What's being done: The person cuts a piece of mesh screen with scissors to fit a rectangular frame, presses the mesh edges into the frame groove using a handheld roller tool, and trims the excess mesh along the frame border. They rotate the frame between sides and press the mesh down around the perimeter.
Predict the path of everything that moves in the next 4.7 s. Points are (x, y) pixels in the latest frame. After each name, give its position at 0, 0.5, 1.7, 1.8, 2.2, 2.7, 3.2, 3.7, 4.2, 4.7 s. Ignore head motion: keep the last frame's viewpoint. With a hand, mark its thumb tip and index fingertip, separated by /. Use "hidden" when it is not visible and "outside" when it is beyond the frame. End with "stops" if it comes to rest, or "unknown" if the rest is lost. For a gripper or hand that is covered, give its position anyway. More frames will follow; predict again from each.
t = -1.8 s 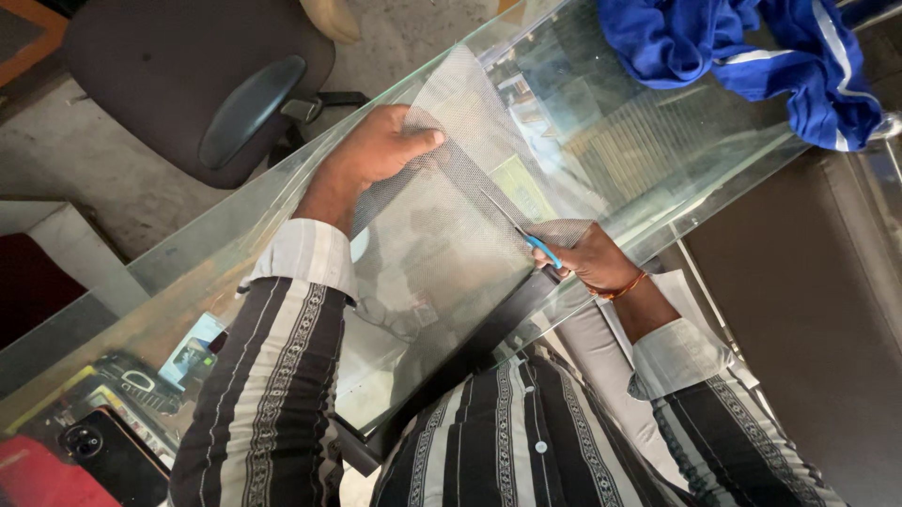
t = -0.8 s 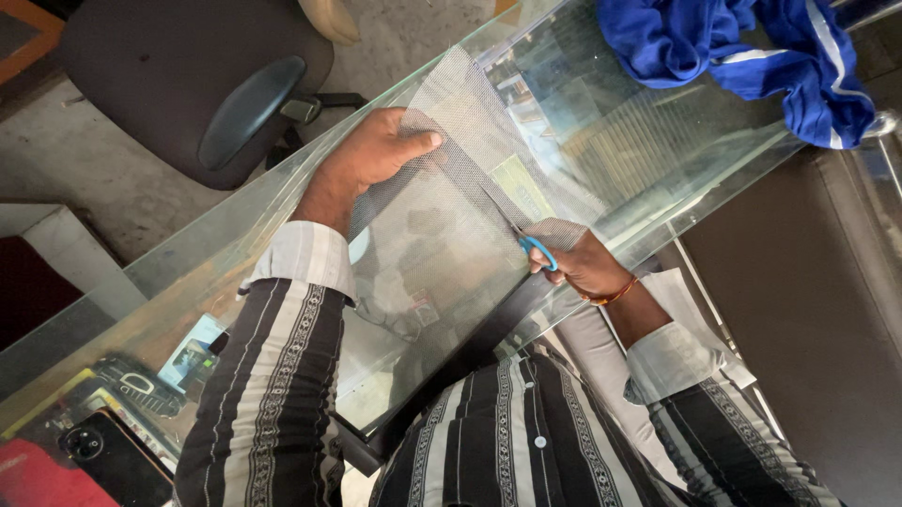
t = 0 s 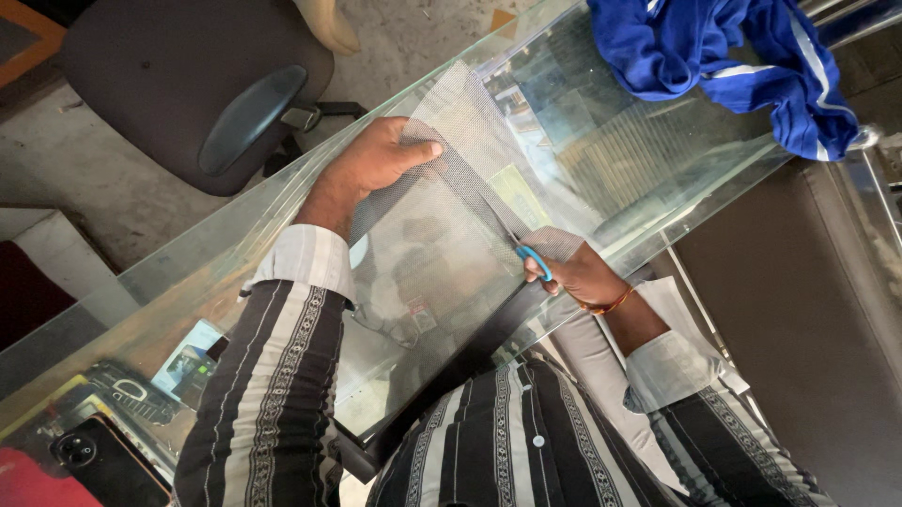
blue-handled scissors: (523, 251) (545, 253) (548, 265) (548, 266) (537, 249) (525, 231) (521, 222) (517, 220) (516, 224) (507, 217)
large mesh screen sheet: (427, 263) (428, 265) (402, 269) (402, 270) (402, 270) (407, 272) (405, 273) (394, 278) (424, 278) (411, 270)
left hand: (438, 149)/(436, 138) (440, 155)/(440, 145) (565, 235)/(560, 223) (551, 208)/(545, 201) (558, 209)/(552, 195) (598, 265)/(605, 243) (597, 248)/(602, 225) (586, 257)/(589, 225) (438, 156)/(393, 108) (419, 160)/(414, 146)
right hand: (531, 263)/(524, 259) (557, 270)/(537, 218) (548, 283)/(551, 261) (546, 278)/(553, 247) (534, 261)/(538, 224) (539, 250)/(530, 239) (545, 242)/(525, 232) (540, 240)/(522, 229) (525, 226)/(518, 219) (515, 227)/(504, 212)

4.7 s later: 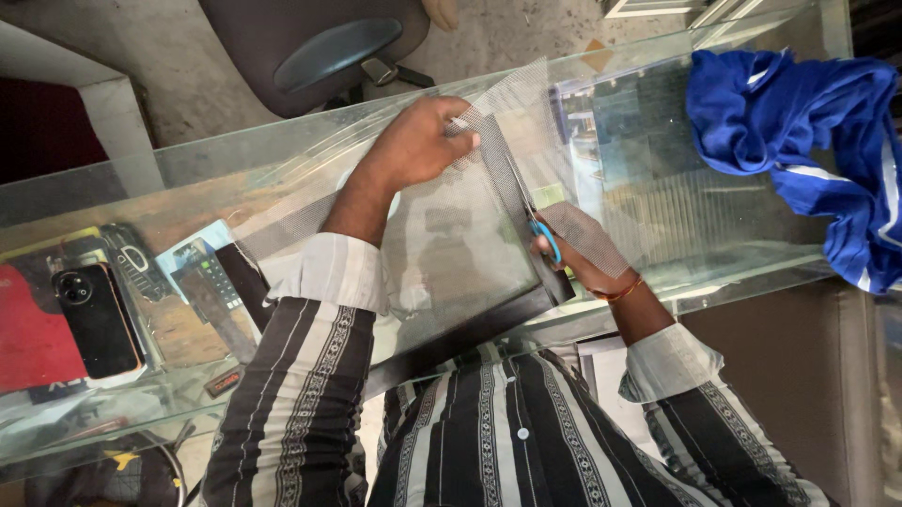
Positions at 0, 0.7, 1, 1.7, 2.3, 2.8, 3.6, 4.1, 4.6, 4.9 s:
blue-handled scissors: (537, 227) (530, 222) (527, 222) (518, 214) (519, 207) (513, 202) (513, 202) (511, 198) (508, 195) (509, 181)
large mesh screen sheet: (430, 242) (423, 242) (423, 243) (417, 243) (417, 247) (418, 251) (419, 249) (418, 251) stops
left hand: (476, 142)/(476, 127) (471, 140)/(473, 124) (469, 139)/(469, 124) (466, 143)/(468, 131) (474, 153)/(479, 139) (473, 156)/(478, 143) (472, 154)/(473, 144) (475, 163)/(479, 152) stops
right hand: (541, 239)/(536, 222) (535, 232)/(528, 217) (526, 236)/(523, 221) (518, 226)/(513, 220) (523, 219)/(516, 224) (516, 220)/(513, 212) (510, 218)/(505, 206) (518, 209)/(507, 222) (511, 212)/(506, 195) (514, 195)/(504, 181)

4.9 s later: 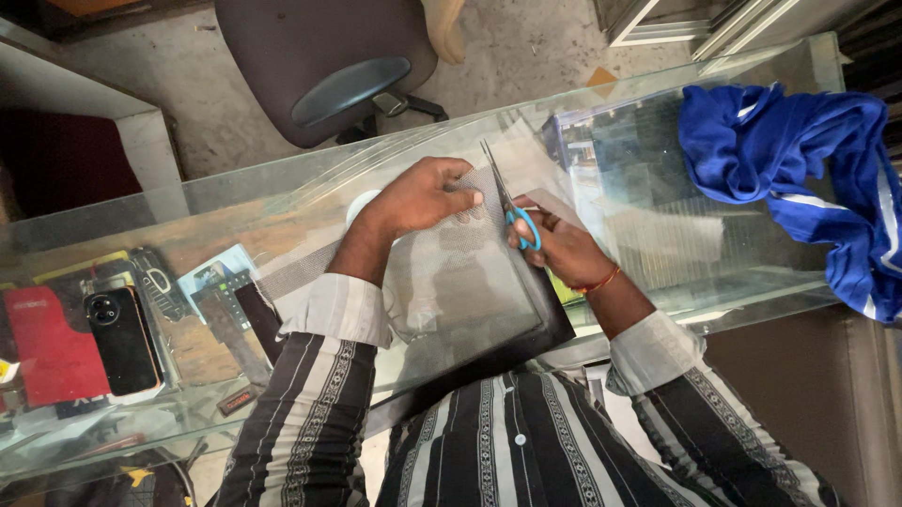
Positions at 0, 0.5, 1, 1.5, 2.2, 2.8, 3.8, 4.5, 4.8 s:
blue-handled scissors: (513, 211) (518, 203) (560, 181) (639, 221) (647, 234) hidden (646, 241) stops
black rectangular frame: (409, 296) (410, 296) (411, 298) (412, 301) (413, 314) (412, 309) (411, 249) (435, 250) (434, 265)
large mesh screen sheet: (423, 279) (421, 279) (425, 281) (406, 287) (409, 301) (408, 295) (419, 250) (446, 252) (446, 268)
mesh offcut strip: (557, 197) (632, 186) (622, 179) (661, 211) stops
left hand: (480, 199)/(485, 188) (480, 201)/(479, 179) (471, 191)/(451, 124) (510, 276)/(498, 226) (423, 407)/(409, 400) (375, 412)/(385, 405) (313, 228)/(303, 222) (354, 314)/(351, 295) (387, 393)/(377, 365)
right hand: (518, 223)/(510, 209) (524, 211)/(515, 196) (555, 188)/(556, 171) (633, 228)/(647, 216) (644, 250)/(648, 242) (511, 179)/(492, 139) (527, 334)/(539, 307) (601, 372)/(615, 355) (427, 394)/(419, 368)

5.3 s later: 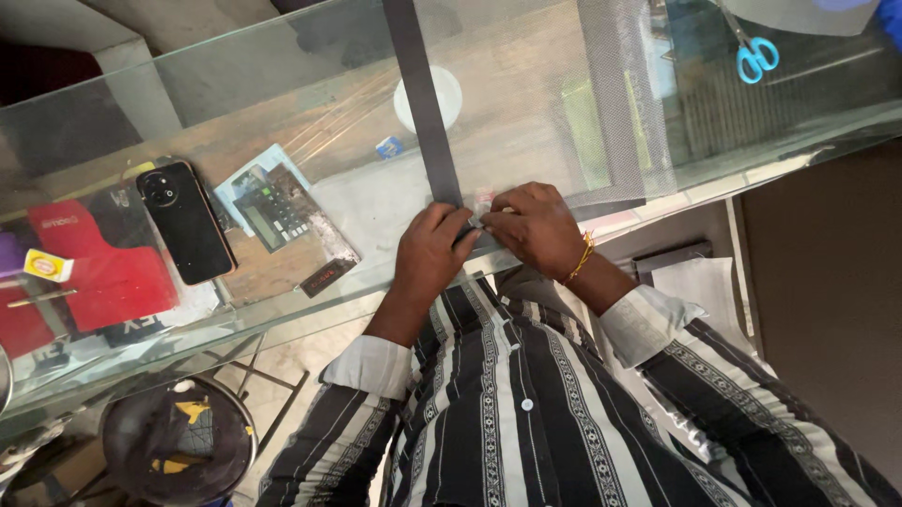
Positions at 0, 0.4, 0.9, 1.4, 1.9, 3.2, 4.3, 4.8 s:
large mesh screen sheet: (524, 92) (525, 90) (520, 83) (516, 80) (510, 80) (509, 72) (515, 75) (517, 76)
left hand: (478, 235)/(469, 214) (472, 228)/(469, 221) (471, 225)/(466, 220) (469, 234)/(460, 211) (493, 253)/(481, 217) (512, 240)/(484, 207) (579, 220)/(557, 187) (587, 221)/(567, 189)
right hand: (493, 233)/(486, 219) (489, 228)/(484, 217) (482, 219)/(480, 210) (471, 214)/(479, 208) (504, 228)/(498, 216) (525, 199)/(515, 199) (577, 197)/(576, 190) (578, 189)/(569, 187)

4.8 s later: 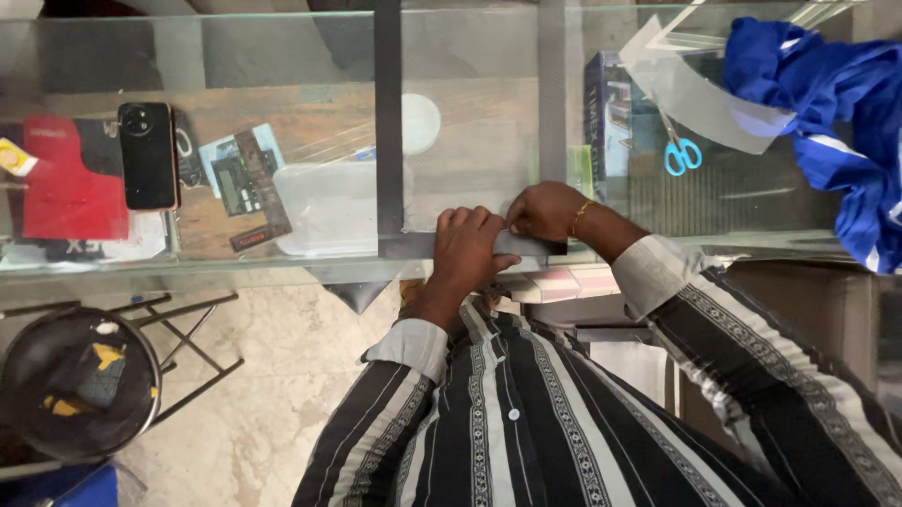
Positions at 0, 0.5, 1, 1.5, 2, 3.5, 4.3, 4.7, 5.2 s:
black rectangular frame: (472, 124) (471, 125) (466, 117) (460, 115) (460, 115) (473, 92) (490, 107) stops
flat metal bar tool: (264, 183) (264, 183) (264, 183) (264, 183) (399, 184) (453, 202) (476, 188) (479, 190) (462, 198)
left hand: (515, 262)/(502, 227) (513, 260)/(498, 226) (513, 256)/(499, 222) (269, 249)/(247, 215) (422, 266)/(404, 237) (416, 172)/(400, 130) (489, 254)/(446, 219) (477, 261)/(436, 220) (464, 261)/(422, 228)
right hand: (516, 231)/(509, 229) (536, 230)/(533, 228) (545, 218)/(552, 213) (542, 219)/(533, 195) (399, 231)/(398, 167) (424, 185)/(428, 168) (467, 160)/(475, 155) (469, 174)/(471, 160) (440, 184)/(443, 172)

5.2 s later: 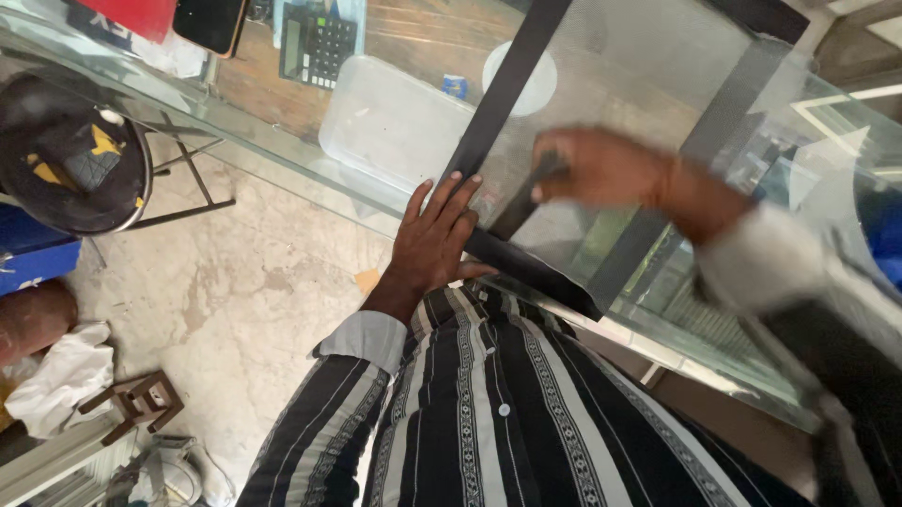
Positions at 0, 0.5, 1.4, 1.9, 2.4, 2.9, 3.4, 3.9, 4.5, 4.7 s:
black rectangular frame: (620, 134) (596, 134) stops
flat metal bar tool: (526, 200) (591, 212) (580, 204) (556, 210) (575, 233) (537, 215) (528, 220) (537, 222) (511, 249) (526, 228)
left hand: (493, 274)/(471, 217) (543, 302)/(537, 250) (528, 290)/(519, 238) (528, 290)/(516, 239) (528, 285)/(517, 238) (470, 148)/(467, 107) (480, 158)/(487, 113) (486, 171)/(488, 115) stops
right hand: (520, 200)/(529, 186) (609, 208)/(615, 193) (610, 204)/(618, 193) (569, 223)/(580, 208) (597, 245)/(608, 228) (567, 233)/(567, 219) (549, 229)/(553, 218) (557, 230)/(560, 222) (511, 262)/(516, 251) (554, 244)/(559, 237)

